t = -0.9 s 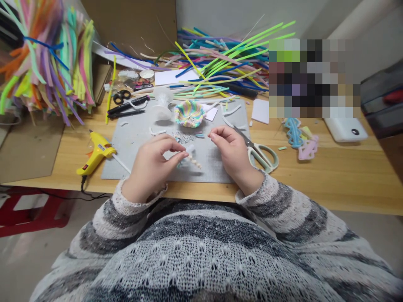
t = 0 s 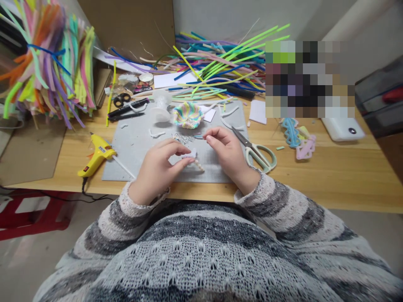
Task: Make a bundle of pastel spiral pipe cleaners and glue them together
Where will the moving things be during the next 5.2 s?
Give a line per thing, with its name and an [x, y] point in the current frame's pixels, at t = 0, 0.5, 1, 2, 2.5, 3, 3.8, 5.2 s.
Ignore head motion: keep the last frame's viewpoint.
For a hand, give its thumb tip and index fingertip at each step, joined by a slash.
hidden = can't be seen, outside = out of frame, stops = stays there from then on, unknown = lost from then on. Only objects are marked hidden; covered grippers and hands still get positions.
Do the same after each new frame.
bundle of pastel spiral pipe cleaners: [195, 161] [190, 163] [186, 165] [188, 161] [189, 158] [190, 160] [194, 159] [188, 163]
left hand: [193, 158]/[190, 155] [172, 168]/[175, 162] [177, 175]/[179, 168] [177, 171]/[178, 175] [183, 173]/[180, 165] [175, 169]/[175, 161] [187, 165]/[188, 160] [190, 165]/[186, 157]
right hand: [206, 137]/[204, 139] [196, 153]/[194, 148] [191, 162]/[190, 160] [195, 156]/[195, 156] [195, 155]/[195, 154] [193, 158]/[192, 153] [228, 124]/[224, 122] [201, 140]/[199, 143]

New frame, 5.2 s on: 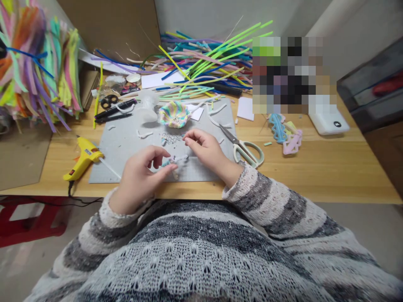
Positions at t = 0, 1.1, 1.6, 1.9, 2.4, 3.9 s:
left hand: [174, 165]/[170, 157] [163, 153]/[163, 154] [160, 150]/[160, 150] [160, 151]/[160, 150] [168, 156]/[172, 158] [94, 166]/[73, 153]
right hand: [186, 140]/[185, 142] [178, 154]/[173, 151] [173, 161]/[171, 158] [173, 162]/[171, 160] [191, 133]/[187, 137] [190, 140]/[187, 139]

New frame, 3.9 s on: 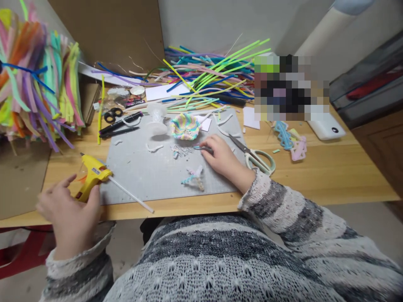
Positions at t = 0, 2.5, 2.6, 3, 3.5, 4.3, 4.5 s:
right hand: [203, 151]/[200, 150] [200, 144]/[197, 142] [199, 144]/[196, 143] [203, 143]/[202, 146] [197, 162]/[187, 162] [208, 150]/[204, 147] [205, 153]/[202, 151]

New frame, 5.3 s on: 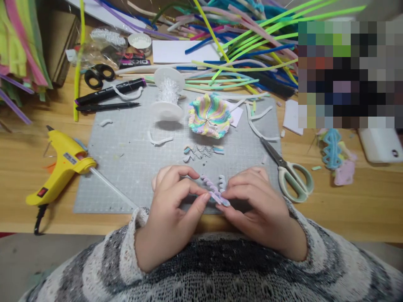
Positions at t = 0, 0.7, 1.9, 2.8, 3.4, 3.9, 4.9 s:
bundle of pastel spiral pipe cleaners: [215, 192] [216, 193] [213, 191] [214, 190] [215, 190] [240, 191] [297, 257]
left hand: [203, 192]/[205, 197] [209, 196]/[212, 200] [192, 190]/[197, 187] [200, 201]/[218, 200] [189, 197]/[203, 194] [179, 190]/[187, 191] [207, 249]/[203, 231]
right hand: [219, 202]/[223, 199] [220, 204]/[221, 202] [221, 198]/[221, 202] [220, 198]/[219, 200] [225, 193]/[226, 197] [261, 175]/[261, 174] [303, 226]/[288, 210]

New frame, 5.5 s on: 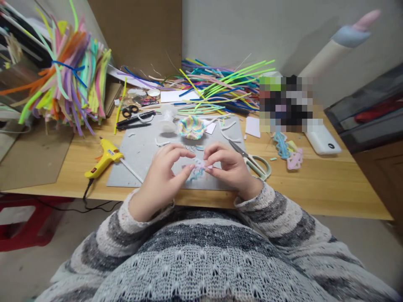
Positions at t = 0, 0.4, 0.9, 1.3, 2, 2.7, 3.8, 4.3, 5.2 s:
bundle of pastel spiral pipe cleaners: [200, 169] [216, 170] [200, 150] [198, 153] [191, 160] [199, 166] [193, 169] stops
thin spiral with lilac tips: [209, 189] [210, 188] [181, 151] [182, 144] [178, 159] [178, 165] [168, 154] stops
thin spiral with white tips: hidden hidden hidden hidden hidden hidden [190, 151] [188, 151] [187, 168]
left hand: [195, 166]/[196, 159] [202, 156]/[206, 157] [197, 153]/[196, 152] [184, 155]/[183, 157] [176, 164]/[184, 153] [173, 166]/[173, 168] [171, 171]/[172, 169] [175, 170]/[178, 169] [153, 172]/[149, 159]
right hand: [206, 171]/[206, 169] [221, 156]/[221, 156] [203, 152]/[203, 150] [203, 152]/[204, 149] [199, 160]/[199, 156] [206, 160]/[206, 161] [209, 149]/[205, 148] [203, 150]/[202, 151] [210, 163]/[205, 160]

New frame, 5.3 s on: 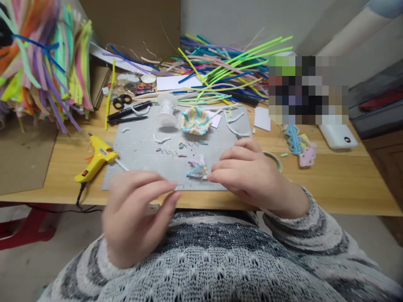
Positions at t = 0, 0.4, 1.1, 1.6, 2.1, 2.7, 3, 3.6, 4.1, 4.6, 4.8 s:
bundle of pastel spiral pipe cleaners: [198, 169] [198, 169] [198, 169] [200, 167] [205, 170] [202, 162] [199, 163] [200, 164] [200, 166] [206, 166] [204, 166]
thin spiral with white tips: [193, 185] [202, 196] [204, 188] [204, 183] [199, 180] [195, 169] hidden hidden hidden hidden hidden
left hand: [172, 190]/[174, 181] [199, 193]/[200, 192] [205, 182]/[201, 187] [204, 178]/[199, 181] [200, 179]/[195, 179] [195, 162]/[194, 164] [200, 161]/[199, 165] [201, 160]/[197, 168] stops
right hand: [218, 176]/[206, 180] [212, 190]/[198, 193] [213, 161]/[207, 160] [207, 165]/[196, 161] [205, 170]/[201, 165] [204, 160]/[201, 153] [202, 166]/[200, 158] [204, 164]/[198, 158] [203, 162]/[200, 160] stops

